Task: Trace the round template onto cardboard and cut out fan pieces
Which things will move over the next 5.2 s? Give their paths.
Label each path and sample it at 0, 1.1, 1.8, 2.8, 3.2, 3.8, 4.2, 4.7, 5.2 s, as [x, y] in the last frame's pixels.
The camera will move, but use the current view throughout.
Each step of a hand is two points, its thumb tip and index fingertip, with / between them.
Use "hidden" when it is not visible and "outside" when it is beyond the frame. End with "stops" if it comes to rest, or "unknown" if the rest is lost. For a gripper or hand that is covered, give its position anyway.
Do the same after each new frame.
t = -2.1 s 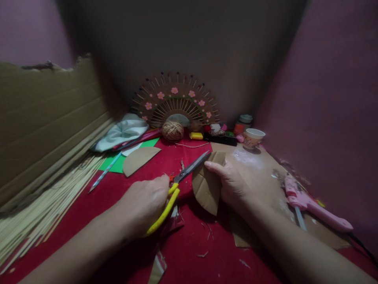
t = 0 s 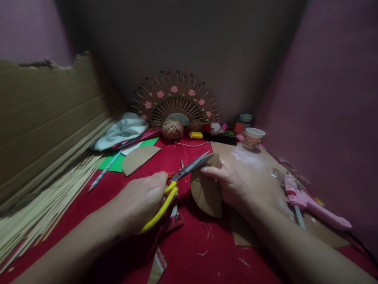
left hand: [173, 194]/[165, 196] [164, 189]/[160, 193] [160, 194]/[158, 198] [167, 193]/[159, 197] [170, 196]/[163, 198] [167, 196]/[160, 199] [163, 189]/[159, 193] [169, 192]/[162, 196] [170, 191]/[162, 195]
right hand: [202, 171]/[200, 164] [201, 174]/[200, 166] [204, 167]/[203, 167] [206, 167]/[202, 167] [204, 170]/[199, 169] [202, 172]/[198, 173] [203, 169]/[201, 171] [206, 167]/[202, 168] [205, 169]/[200, 168]

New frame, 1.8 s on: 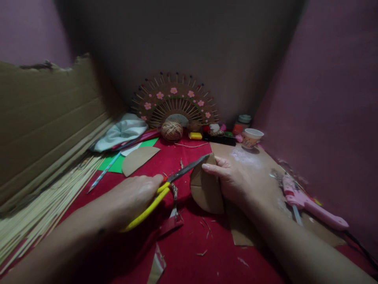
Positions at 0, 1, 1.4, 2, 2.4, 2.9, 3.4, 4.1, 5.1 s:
cardboard semicircle with printed back: [207, 185] [208, 187] [207, 190] [207, 193] [208, 192] [209, 188] [208, 190] [205, 190] [208, 190]
left hand: [160, 194]/[157, 199] [167, 193]/[158, 198] [169, 196]/[162, 199] [166, 197]/[159, 200] [162, 189]/[158, 193] [168, 193]/[161, 196] [169, 191]/[162, 195] [167, 195]/[162, 198] [167, 190]/[158, 193]
right hand: [203, 168]/[202, 167] [205, 168]/[201, 167] [203, 171]/[199, 169] [201, 173]/[197, 173] [202, 170]/[200, 172] [205, 168]/[201, 168] [204, 169]/[199, 169] stops

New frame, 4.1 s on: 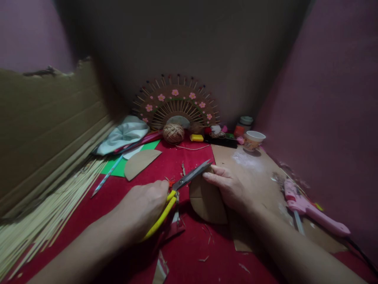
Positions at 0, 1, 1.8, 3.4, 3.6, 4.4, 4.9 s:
yellow and red handled scissors: [175, 187] [172, 182] [176, 185] [174, 173] [172, 168] [178, 172] [176, 171]
cardboard semicircle with printed back: [207, 196] [211, 197] [212, 202] [205, 196] [205, 195] [201, 206] [200, 209]
left hand: [169, 201]/[164, 203] [169, 196]/[161, 198] [173, 199]/[166, 199] [181, 185]/[172, 194] [183, 182]/[176, 195] [188, 194]/[183, 201] [185, 190]/[178, 207]
right hand: [204, 176]/[199, 176] [205, 176]/[200, 177] [204, 180]/[199, 179] [206, 178]/[202, 175] [205, 176]/[201, 172] [196, 182]/[193, 181] [194, 190]/[194, 183]

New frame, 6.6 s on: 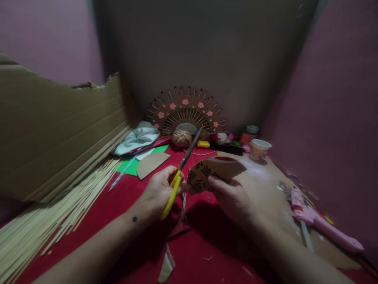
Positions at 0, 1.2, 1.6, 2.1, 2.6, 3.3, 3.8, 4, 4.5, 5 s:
yellow and red handled scissors: [180, 169] [188, 180] [190, 181] [189, 181] [187, 181] [186, 182] [185, 181] [185, 181] [180, 175] [185, 179]
cardboard semicircle with printed back: [214, 172] [231, 156] [229, 156] [228, 158] [227, 159] stops
left hand: [194, 185]/[182, 181] [185, 192]/[181, 195] [187, 192]/[184, 194] [186, 193]/[182, 194] [182, 203]/[177, 196] [178, 197]/[176, 196] [183, 207]/[175, 199] [183, 204]/[176, 197] [176, 187]/[173, 191] [181, 189]/[177, 191]
right hand: [211, 177]/[210, 159] [234, 155]/[233, 152] [232, 156]/[232, 156] [231, 157]/[230, 156] [230, 159]/[227, 159] [226, 159]/[227, 159] [226, 159]/[226, 157] [223, 160]/[225, 162] [226, 160]/[225, 158] [224, 160]/[225, 159]

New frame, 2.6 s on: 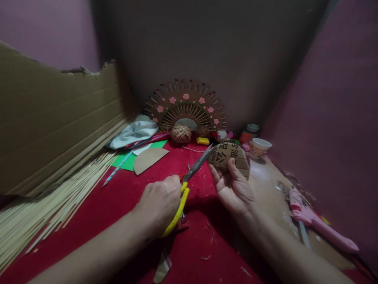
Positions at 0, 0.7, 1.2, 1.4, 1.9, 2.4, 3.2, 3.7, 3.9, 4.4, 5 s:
yellow and red handled scissors: [186, 178] [184, 179] [184, 178] [184, 178] [179, 171] [184, 176] [183, 178] [182, 173] [183, 175] [182, 177] [185, 179]
left hand: [179, 200]/[175, 193] [176, 194]/[173, 194] [181, 205]/[173, 196] [181, 202]/[174, 194] [174, 184]/[171, 189] [180, 186]/[175, 188] [177, 193]/[172, 192] [180, 183]/[174, 184] [180, 185]/[175, 185] [176, 186]/[170, 188] [180, 192]/[174, 193]
right hand: [232, 157]/[229, 157] [228, 157]/[228, 157] [227, 157]/[227, 155] [224, 158]/[226, 160] [227, 158]/[226, 156] [226, 158]/[227, 156] [223, 162]/[224, 156] [228, 159]/[229, 153] [226, 162]/[227, 154] stops

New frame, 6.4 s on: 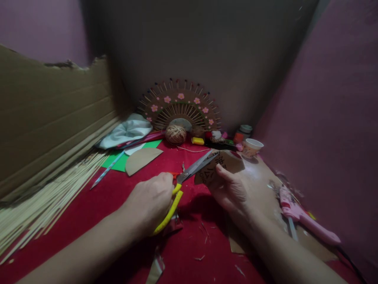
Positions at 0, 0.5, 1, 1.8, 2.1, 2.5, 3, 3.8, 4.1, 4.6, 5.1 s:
yellow and red handled scissors: [180, 180] [179, 180] [171, 169] [177, 175] [179, 177] [181, 180] stops
left hand: [177, 191]/[170, 193] [174, 193]/[167, 194] [168, 182]/[164, 186] [173, 184]/[169, 188] [175, 187]/[171, 190] [174, 190]/[170, 191] [175, 190]/[168, 194] [176, 188]/[171, 190] [177, 190]/[170, 192] [174, 189]/[169, 191] [173, 191]/[168, 194]
right hand: [217, 166]/[217, 155] [215, 167]/[215, 154] [216, 166]/[217, 157] [214, 173]/[213, 154] stops

